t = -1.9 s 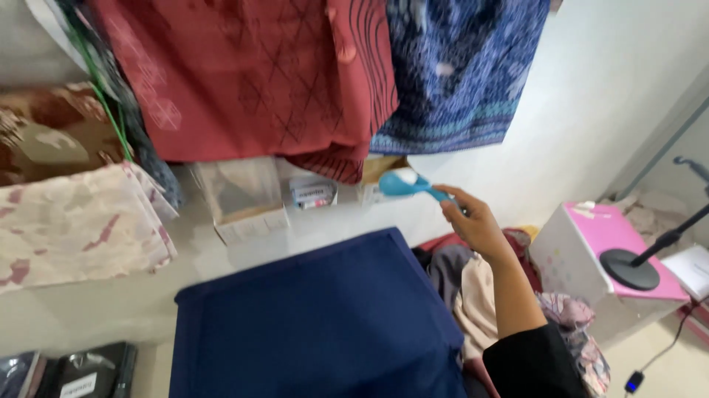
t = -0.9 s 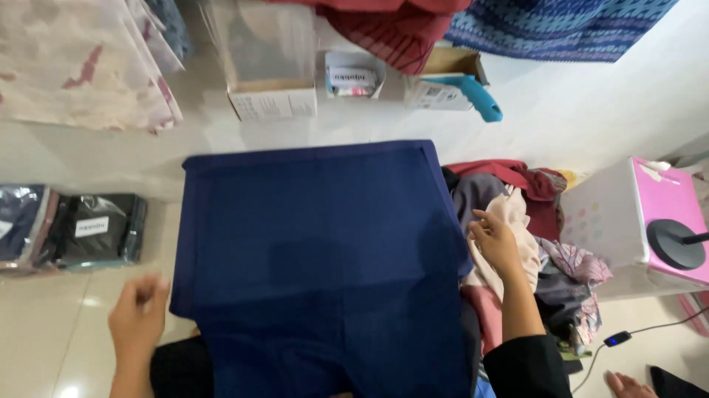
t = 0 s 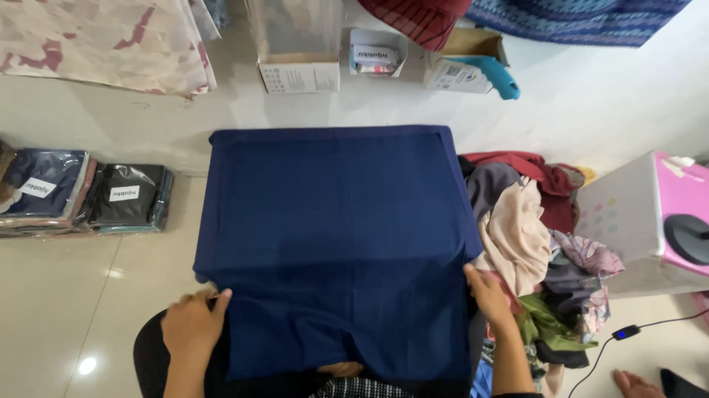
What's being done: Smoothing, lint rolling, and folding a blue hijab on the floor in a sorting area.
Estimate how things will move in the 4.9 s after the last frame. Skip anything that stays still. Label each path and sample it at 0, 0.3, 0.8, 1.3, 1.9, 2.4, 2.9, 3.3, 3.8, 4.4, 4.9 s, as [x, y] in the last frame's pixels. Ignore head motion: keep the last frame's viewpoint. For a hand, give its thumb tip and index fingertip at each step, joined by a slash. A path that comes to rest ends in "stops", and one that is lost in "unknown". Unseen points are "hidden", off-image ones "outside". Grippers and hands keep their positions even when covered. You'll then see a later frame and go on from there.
navy blue hijab: [348, 260] [343, 272] [337, 279] [318, 219] [319, 211] [321, 192] [333, 198] [332, 200] [326, 197] stops
left hand: [226, 293]/[207, 303] [227, 286]/[211, 307] [217, 306]/[206, 320] [172, 162]/[168, 163] [220, 165]/[213, 167] [209, 214]/[193, 201] [219, 236]/[213, 235] [211, 243]/[204, 238] [249, 220]/[240, 202] [260, 207]/[244, 181] [254, 193]/[238, 172]
right hand: [469, 268]/[464, 287] [448, 273]/[448, 273] [456, 292]/[453, 295] [470, 151]/[476, 154] [423, 153]/[427, 159] [442, 184]/[443, 194] [438, 215]/[443, 218] [444, 220]/[450, 216] [387, 211]/[392, 195] [404, 190]/[419, 169] [410, 173]/[426, 159]

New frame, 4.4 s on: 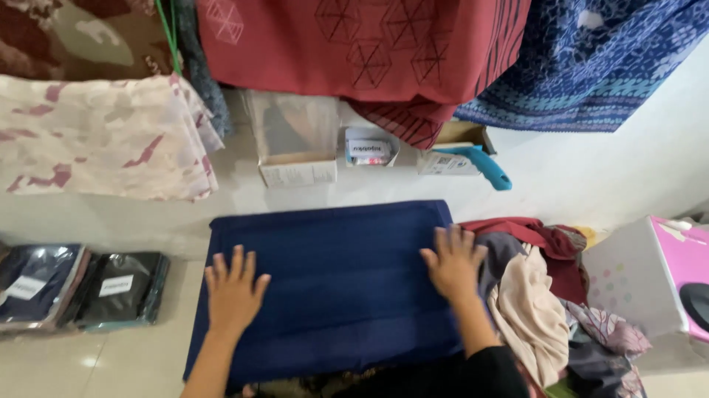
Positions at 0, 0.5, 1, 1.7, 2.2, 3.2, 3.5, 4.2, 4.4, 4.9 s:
blue and white lint roller: [476, 158] [476, 158] [476, 158] [481, 145] [325, 299] [297, 295] [248, 229] [347, 290] [309, 237] [342, 295]
left hand: [270, 279]/[255, 253] [265, 263]/[248, 242] [272, 301]/[251, 275] [226, 336]/[219, 321] [236, 328]/[231, 329] [236, 336]/[239, 318] [235, 336]/[234, 318] [240, 339]/[239, 318] [238, 338]/[238, 321] [244, 325]/[242, 301]
right hand: [419, 254]/[433, 232] [423, 235]/[438, 219] [435, 267]/[458, 244] [496, 148]/[502, 136] [358, 323]/[353, 296] [312, 321]/[308, 297] [260, 250]/[259, 232] [366, 318]/[360, 296] [318, 260]/[319, 242] [357, 326]/[354, 299]

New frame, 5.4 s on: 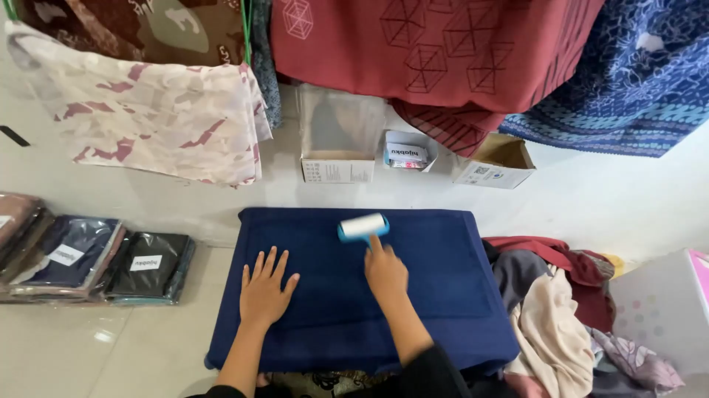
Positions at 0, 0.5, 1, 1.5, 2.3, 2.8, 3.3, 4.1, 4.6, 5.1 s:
blue and white lint roller: [366, 231] [397, 303] [398, 222] [436, 304] [451, 240] [495, 318] [511, 151] [504, 172] stops
navy blue hijab: [360, 269] [360, 269] [360, 269] [360, 269] [360, 269] [360, 269] [360, 269] [357, 270] [350, 258] [362, 321]
left hand: [297, 276]/[282, 252] [297, 280]/[277, 252] [298, 280]/[278, 253] [297, 282]/[277, 254] [297, 281]/[277, 254] [296, 284]/[277, 257] [295, 283]/[275, 254] [257, 328]/[255, 315] [225, 299]/[228, 301] outside
right hand: [370, 255]/[375, 237] [409, 336]/[410, 308] [400, 243]/[406, 226] [444, 340]/[449, 312] [461, 261]/[465, 243] [515, 352]/[513, 324] [526, 174]/[530, 153] [475, 319]/[465, 302] [473, 289]/[470, 284] [549, 391]/[539, 380]

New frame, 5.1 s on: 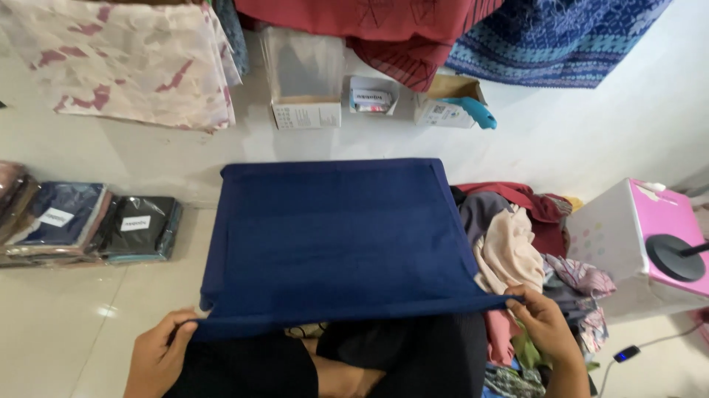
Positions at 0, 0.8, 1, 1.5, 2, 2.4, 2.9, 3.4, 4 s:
navy blue hijab: [343, 254] [349, 290] [348, 288] [348, 288] [335, 215] [329, 211] [344, 271] [351, 306] [356, 316]
left hand: [195, 323]/[200, 320] [202, 373]/[204, 367] [203, 349]/[204, 333] [234, 197]/[220, 192] [243, 187]/[237, 187] [238, 193]/[233, 190] [218, 212]/[216, 205] [220, 324]/[219, 320] [225, 348]/[223, 348]
right hand: [511, 306]/[503, 298] [505, 377]/[495, 371] [485, 319]/[477, 310] [418, 178]/[429, 169] [430, 189]/[434, 186] [427, 187]/[427, 177] [469, 193]/[464, 192] [477, 286]/[477, 285] [488, 314]/[479, 312]

